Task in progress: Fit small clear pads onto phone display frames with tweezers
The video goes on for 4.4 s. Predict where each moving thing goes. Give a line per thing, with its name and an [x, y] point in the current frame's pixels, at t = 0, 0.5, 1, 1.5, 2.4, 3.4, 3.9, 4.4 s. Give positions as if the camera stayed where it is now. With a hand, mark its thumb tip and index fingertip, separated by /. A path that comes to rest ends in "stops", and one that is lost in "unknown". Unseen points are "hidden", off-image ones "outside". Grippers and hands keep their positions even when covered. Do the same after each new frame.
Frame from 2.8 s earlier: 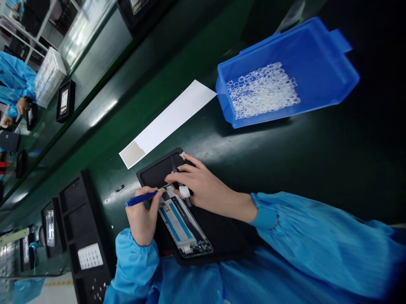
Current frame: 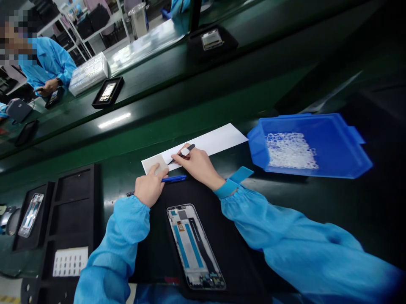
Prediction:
blue stick tool with cream tip: [173, 179] [172, 178] [167, 180] [185, 192] [190, 196] [178, 260] hidden hidden
black tweezers: [181, 154] [181, 154] [218, 196] [214, 200] [218, 203] [251, 247] hidden hidden
black tray with phone display frame: [206, 241] [206, 241] [206, 241] [206, 241] [206, 241] [204, 239] outside outside
left hand: [164, 178]/[168, 170] [163, 178]/[168, 169] [172, 187]/[172, 191] [182, 201]/[178, 207] [180, 204]/[179, 204] [172, 249]/[164, 227] unknown
right hand: [172, 156]/[179, 157] [173, 154]/[178, 156] [200, 191]/[207, 199] [195, 198]/[202, 208] [197, 201]/[204, 208] [244, 234]/[233, 224] unknown

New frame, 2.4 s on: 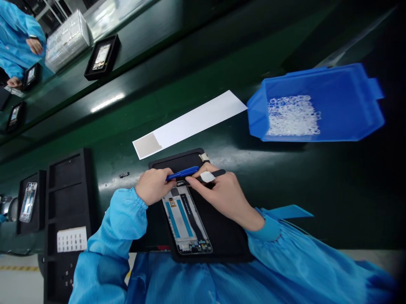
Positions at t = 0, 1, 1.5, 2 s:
blue stick tool with cream tip: [181, 173] [170, 231] hidden hidden
black tweezers: [208, 177] [237, 214] hidden hidden
black tray with phone display frame: [195, 211] [193, 211] outside outside
left hand: [171, 181]/[171, 182] [164, 223]/[157, 204] unknown
right hand: [187, 177]/[195, 183] [232, 203]/[222, 195] unknown

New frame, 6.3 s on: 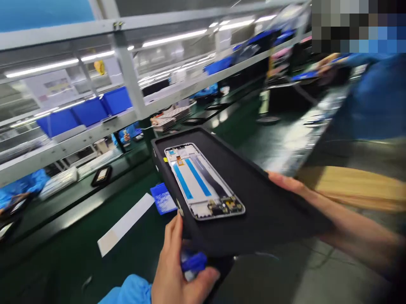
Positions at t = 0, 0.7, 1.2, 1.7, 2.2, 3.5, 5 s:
blue stick tool with cream tip: [193, 263] outside [81, 291] [78, 284] [61, 284] [92, 300] [96, 254]
black tweezers: hidden [178, 263] [123, 225] [124, 228] [124, 229] [127, 227] [129, 228]
black tray with yellow-tabbed phone display frame: [222, 190] [142, 301] [136, 290] stops
left hand: [212, 267]/[183, 214] outside [83, 286]/[86, 283] [86, 281]/[87, 279] [74, 281]/[74, 281] [97, 265]/[106, 257] [102, 249]/[95, 251]

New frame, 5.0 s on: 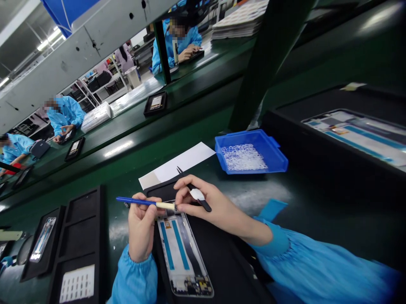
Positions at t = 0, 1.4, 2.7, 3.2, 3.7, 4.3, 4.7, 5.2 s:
blue stick tool with cream tip: [145, 203] [142, 201] hidden hidden [134, 202] [145, 199] [146, 199] [148, 202]
black tweezers: [195, 190] [205, 189] [171, 187] [172, 187] [177, 190] [188, 192] stops
right hand: [176, 205]/[176, 190] [189, 192]/[190, 180] [177, 190]/[164, 187] [177, 191]/[164, 187] [181, 197]/[168, 189] [187, 197]/[176, 192] stops

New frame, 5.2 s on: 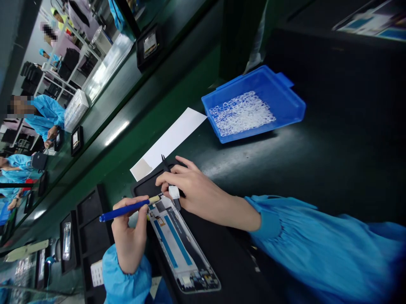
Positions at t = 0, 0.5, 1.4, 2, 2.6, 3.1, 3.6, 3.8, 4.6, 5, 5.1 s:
blue stick tool with cream tip: [129, 209] [132, 210] [134, 210] [136, 212] [130, 207] [122, 203] [128, 202] [127, 204] [127, 207] [128, 205] [130, 203]
left hand: [143, 205]/[135, 202] [146, 207]/[138, 202] [148, 206]/[141, 201] [148, 207]/[144, 203] [144, 204]/[136, 202] [134, 200]/[123, 199] [138, 200]/[127, 200] [139, 203]/[128, 203] [140, 204]/[129, 202] [142, 205]/[135, 198] [143, 204]/[137, 198]
right hand: [172, 189]/[160, 189] [175, 189]/[159, 189] [176, 189]/[160, 189] [177, 189]/[160, 189] [174, 189]/[159, 189] [171, 189]/[160, 188] [161, 197]/[157, 193] [161, 200]/[159, 195] [175, 191]/[158, 191] stops

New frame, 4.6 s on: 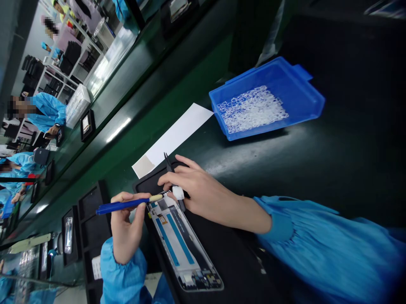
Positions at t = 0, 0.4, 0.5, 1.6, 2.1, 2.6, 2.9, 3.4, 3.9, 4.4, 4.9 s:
blue stick tool with cream tip: [129, 204] [130, 202] [132, 201] [170, 218] [152, 196] [141, 181] [136, 175] [154, 172] [154, 175] [148, 172] [152, 182]
black tweezers: [176, 184] [176, 185] [176, 185] [178, 184] [175, 184] [184, 138] [164, 143] [159, 142] [158, 146] [172, 134] [170, 179]
left hand: [142, 201]/[131, 199] [145, 202]/[137, 195] [146, 202]/[140, 195] [151, 211]/[160, 198] unknown
right hand: [178, 189]/[161, 189] [178, 188]/[162, 189] [178, 188]/[162, 189] [171, 191]/[160, 190] [171, 196]/[160, 186] [171, 144]/[163, 144] [152, 143]/[155, 146] [151, 147]/[156, 147] [152, 152]/[156, 151] [153, 139]/[172, 139] [149, 186]/[168, 185]

